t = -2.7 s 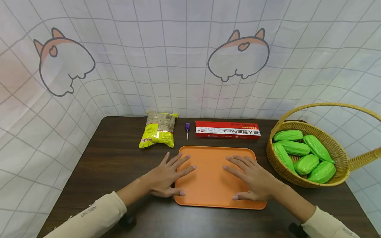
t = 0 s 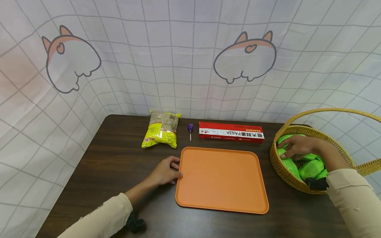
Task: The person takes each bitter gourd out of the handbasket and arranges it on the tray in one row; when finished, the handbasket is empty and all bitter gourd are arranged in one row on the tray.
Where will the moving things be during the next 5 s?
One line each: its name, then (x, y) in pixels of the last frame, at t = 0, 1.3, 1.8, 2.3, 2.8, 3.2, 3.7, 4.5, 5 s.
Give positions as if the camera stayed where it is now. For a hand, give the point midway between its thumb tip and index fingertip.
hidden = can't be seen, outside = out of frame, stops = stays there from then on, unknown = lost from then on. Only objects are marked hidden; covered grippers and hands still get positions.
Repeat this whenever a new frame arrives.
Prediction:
green bitter gourd: (289, 164) (291, 156) (294, 156) (290, 157) (272, 165) (256, 171) (240, 170) (225, 167) (217, 166)
right hand: (275, 151) (278, 142) (283, 138) (279, 140) (262, 147) (247, 152) (234, 153) (221, 150) (214, 152)

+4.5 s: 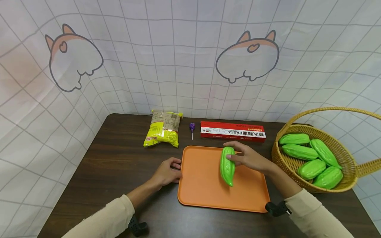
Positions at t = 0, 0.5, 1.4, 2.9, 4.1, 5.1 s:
green bitter gourd: (227, 166) (219, 166) (202, 162) (192, 159) stops
right hand: (223, 149) (216, 151) (200, 149) (191, 146) (198, 146) (228, 146)

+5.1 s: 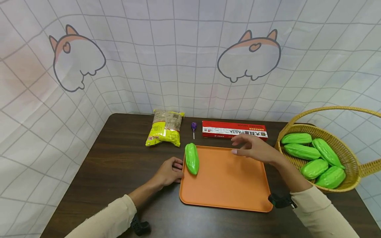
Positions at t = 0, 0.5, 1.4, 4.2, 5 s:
green bitter gourd: (327, 152) (327, 152) (327, 152) (326, 150) (321, 143)
right hand: (230, 146) (258, 145) (297, 136) (316, 139) (316, 130)

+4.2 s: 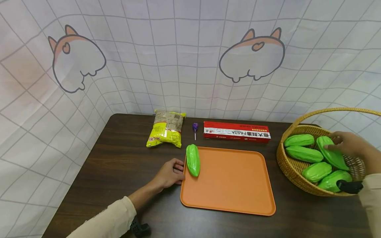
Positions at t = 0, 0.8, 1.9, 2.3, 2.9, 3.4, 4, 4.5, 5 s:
green bitter gourd: (332, 153) (326, 146) (306, 158) (296, 162) (280, 165) (266, 166) (252, 164) (243, 166) (231, 167)
right hand: (321, 140) (320, 132) (302, 141) (291, 145) (276, 147) (264, 147) (250, 147) (241, 149) (230, 151)

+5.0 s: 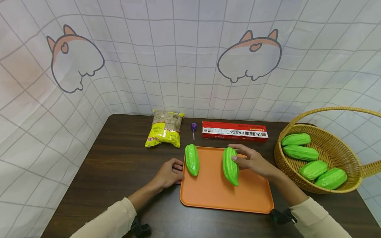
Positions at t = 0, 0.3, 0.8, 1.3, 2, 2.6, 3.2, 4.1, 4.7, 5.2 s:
green bitter gourd: (230, 166) (224, 164) (216, 164) (211, 162) (206, 160) stops
right hand: (229, 150) (223, 149) (214, 149) (210, 148) (206, 149) (206, 149) (207, 150) (207, 150) (212, 150) (225, 150)

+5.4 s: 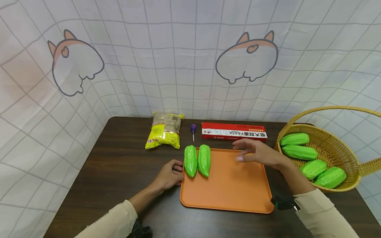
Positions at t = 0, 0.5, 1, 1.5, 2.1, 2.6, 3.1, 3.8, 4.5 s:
right hand: (233, 151) (255, 149) (275, 146) (287, 142) (290, 143) (293, 145) (295, 149) (297, 150) (298, 147)

